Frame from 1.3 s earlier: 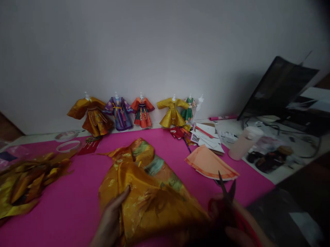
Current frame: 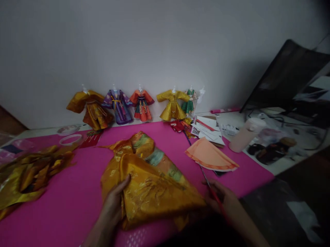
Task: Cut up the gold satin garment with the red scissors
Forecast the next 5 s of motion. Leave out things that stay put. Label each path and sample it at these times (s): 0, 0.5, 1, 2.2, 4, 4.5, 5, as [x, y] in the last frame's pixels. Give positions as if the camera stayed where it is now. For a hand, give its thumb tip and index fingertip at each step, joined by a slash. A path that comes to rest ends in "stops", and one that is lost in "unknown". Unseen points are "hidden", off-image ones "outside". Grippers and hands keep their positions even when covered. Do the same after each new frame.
gold satin garment: [146, 184] [146, 183] [147, 183] [146, 184] [156, 203] [153, 195] [152, 194]
red scissors: [213, 193] [214, 193] [213, 194] [212, 196] [201, 182] [193, 181] [185, 180]
left hand: [134, 179]/[140, 174] [134, 180]/[140, 174] [134, 180]/[140, 175] [137, 181]/[141, 173] [146, 196]/[149, 187] [146, 183]/[147, 174] [169, 214]/[169, 202]
right hand: [200, 194]/[200, 185] [202, 197]/[200, 184] [200, 197]/[199, 185] [200, 199]/[203, 188] [185, 194]/[192, 177] unknown

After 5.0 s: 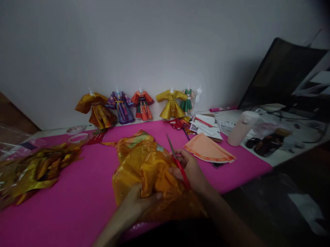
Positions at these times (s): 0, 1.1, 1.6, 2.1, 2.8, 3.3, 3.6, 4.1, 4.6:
red scissors: [178, 163] [183, 188] [200, 190] [196, 213] [189, 214] [187, 215] [187, 216] [186, 215] [186, 212]
right hand: [165, 170]/[170, 156] [182, 194]/[176, 181] [186, 197]/[187, 183] [190, 225]/[180, 224] [189, 239]/[174, 213] [183, 242]/[177, 223] [184, 242]/[181, 225] [182, 243]/[178, 229] [184, 239]/[181, 227]

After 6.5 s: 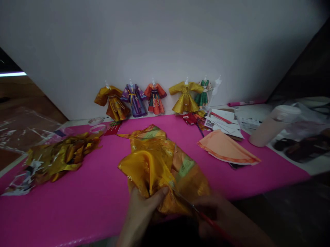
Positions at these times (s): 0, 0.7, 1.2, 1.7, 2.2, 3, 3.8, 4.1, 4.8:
red scissors: [200, 213] [200, 213] [200, 214] [200, 213] [199, 213] [197, 213] [192, 210] [194, 211] [195, 211]
left hand: [167, 185]/[156, 170] [167, 185]/[156, 170] [168, 185]/[154, 167] [172, 187]/[159, 169] [175, 188]/[165, 173] [174, 188]/[166, 175] stops
right hand: [197, 240]/[191, 230] [195, 239]/[192, 231] [198, 245]/[193, 225] [196, 238]/[186, 226] [192, 234]/[185, 225] [191, 235]/[185, 225] [190, 228]/[184, 218] [191, 227]/[184, 214] [188, 226]/[184, 222]

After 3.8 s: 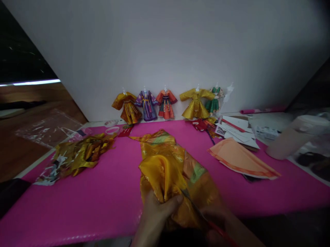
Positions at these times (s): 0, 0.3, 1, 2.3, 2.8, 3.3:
left hand: [183, 195]/[177, 182] [183, 195]/[177, 181] [183, 195]/[177, 182] [184, 194]/[177, 178] [184, 192]/[178, 177] [183, 191]/[177, 174]
right hand: [202, 238]/[194, 227] [202, 237]/[194, 223] [199, 236]/[195, 231] [203, 235]/[194, 219] [202, 239]/[194, 224] [205, 240]/[200, 236]

